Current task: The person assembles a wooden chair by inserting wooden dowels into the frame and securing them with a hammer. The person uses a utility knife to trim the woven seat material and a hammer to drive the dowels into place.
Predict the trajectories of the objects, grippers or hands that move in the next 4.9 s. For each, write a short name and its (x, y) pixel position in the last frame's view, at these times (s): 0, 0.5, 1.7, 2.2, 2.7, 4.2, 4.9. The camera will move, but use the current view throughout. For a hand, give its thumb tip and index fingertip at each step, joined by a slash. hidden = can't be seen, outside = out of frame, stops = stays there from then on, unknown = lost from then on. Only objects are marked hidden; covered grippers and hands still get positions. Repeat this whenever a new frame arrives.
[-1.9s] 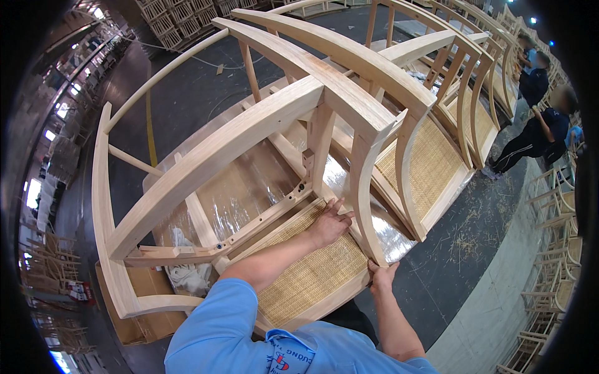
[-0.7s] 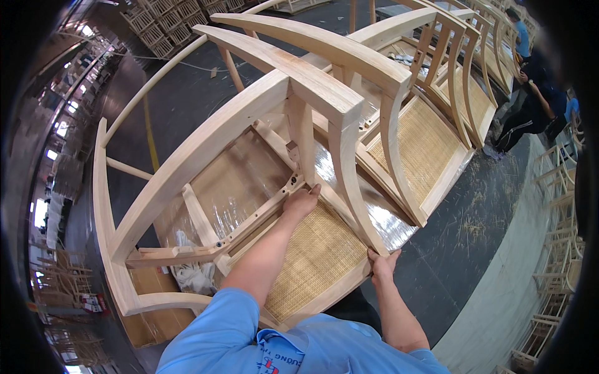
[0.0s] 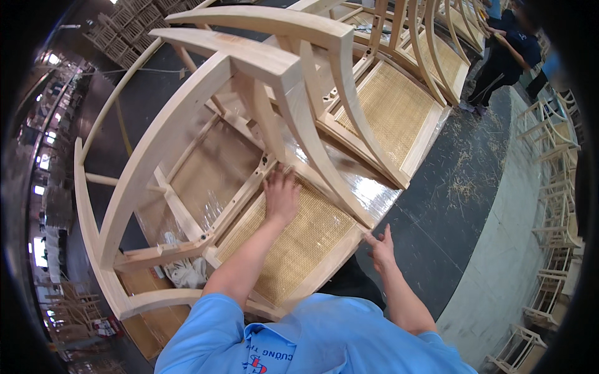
flat wooden wedge block: hidden (217, 324) (330, 277) (364, 227) (352, 217) (328, 197) (323, 195)
left hand: (301, 183)/(294, 169) (283, 308)/(285, 308) (286, 293)/(289, 282) (331, 213)/(341, 194) (332, 214)/(340, 197) (319, 199)/(326, 181) (311, 190)/(317, 170)
right hand: (368, 233)/(387, 226) (292, 288)/(290, 290) (346, 291)/(343, 267) (374, 238)/(376, 226) (366, 230)/(368, 224) (343, 203)/(347, 192) (336, 198)/(339, 189)

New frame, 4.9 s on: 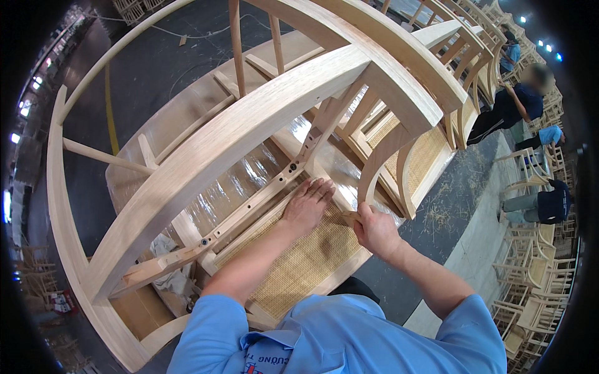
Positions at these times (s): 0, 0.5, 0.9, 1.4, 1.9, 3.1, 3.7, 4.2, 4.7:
flat wooden wedge block: (351, 219) (351, 218) (343, 211) (330, 184) (325, 179) (327, 183) (325, 184) (329, 195) (328, 193)
left hand: (325, 206)/(333, 186) (327, 206)/(330, 185) (328, 203)/(332, 183) (346, 216)/(339, 195) (351, 214)/(339, 190) (358, 219)/(346, 194) (362, 230)/(354, 204) (361, 230)/(355, 207) (359, 237)/(359, 217)
right hand: (356, 221)/(362, 213) (356, 223)/(362, 215) (348, 219)/(354, 210) (345, 191)/(347, 180) (330, 170)/(332, 167) (328, 174)/(335, 171) (330, 177)/(333, 176) (336, 191)/(340, 189) (334, 192)/(336, 189)

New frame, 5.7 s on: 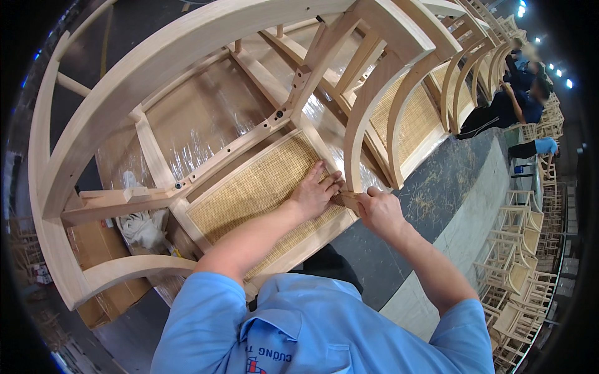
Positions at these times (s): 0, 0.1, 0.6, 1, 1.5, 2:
flat wooden wedge block: (349, 200) (347, 197) (344, 197) (346, 201) (336, 187) (338, 177)
left hand: (336, 204)/(342, 179) (335, 202)/(341, 179) (329, 201)/(339, 182) (329, 195)/(339, 178) (321, 182)/(333, 168) (309, 162)/(331, 131)
right hand: (361, 203)/(362, 202) (359, 202)/(356, 197) (358, 205)/(349, 196) (359, 208)/(356, 200) (349, 190)/(348, 182) (342, 176)/(347, 174)

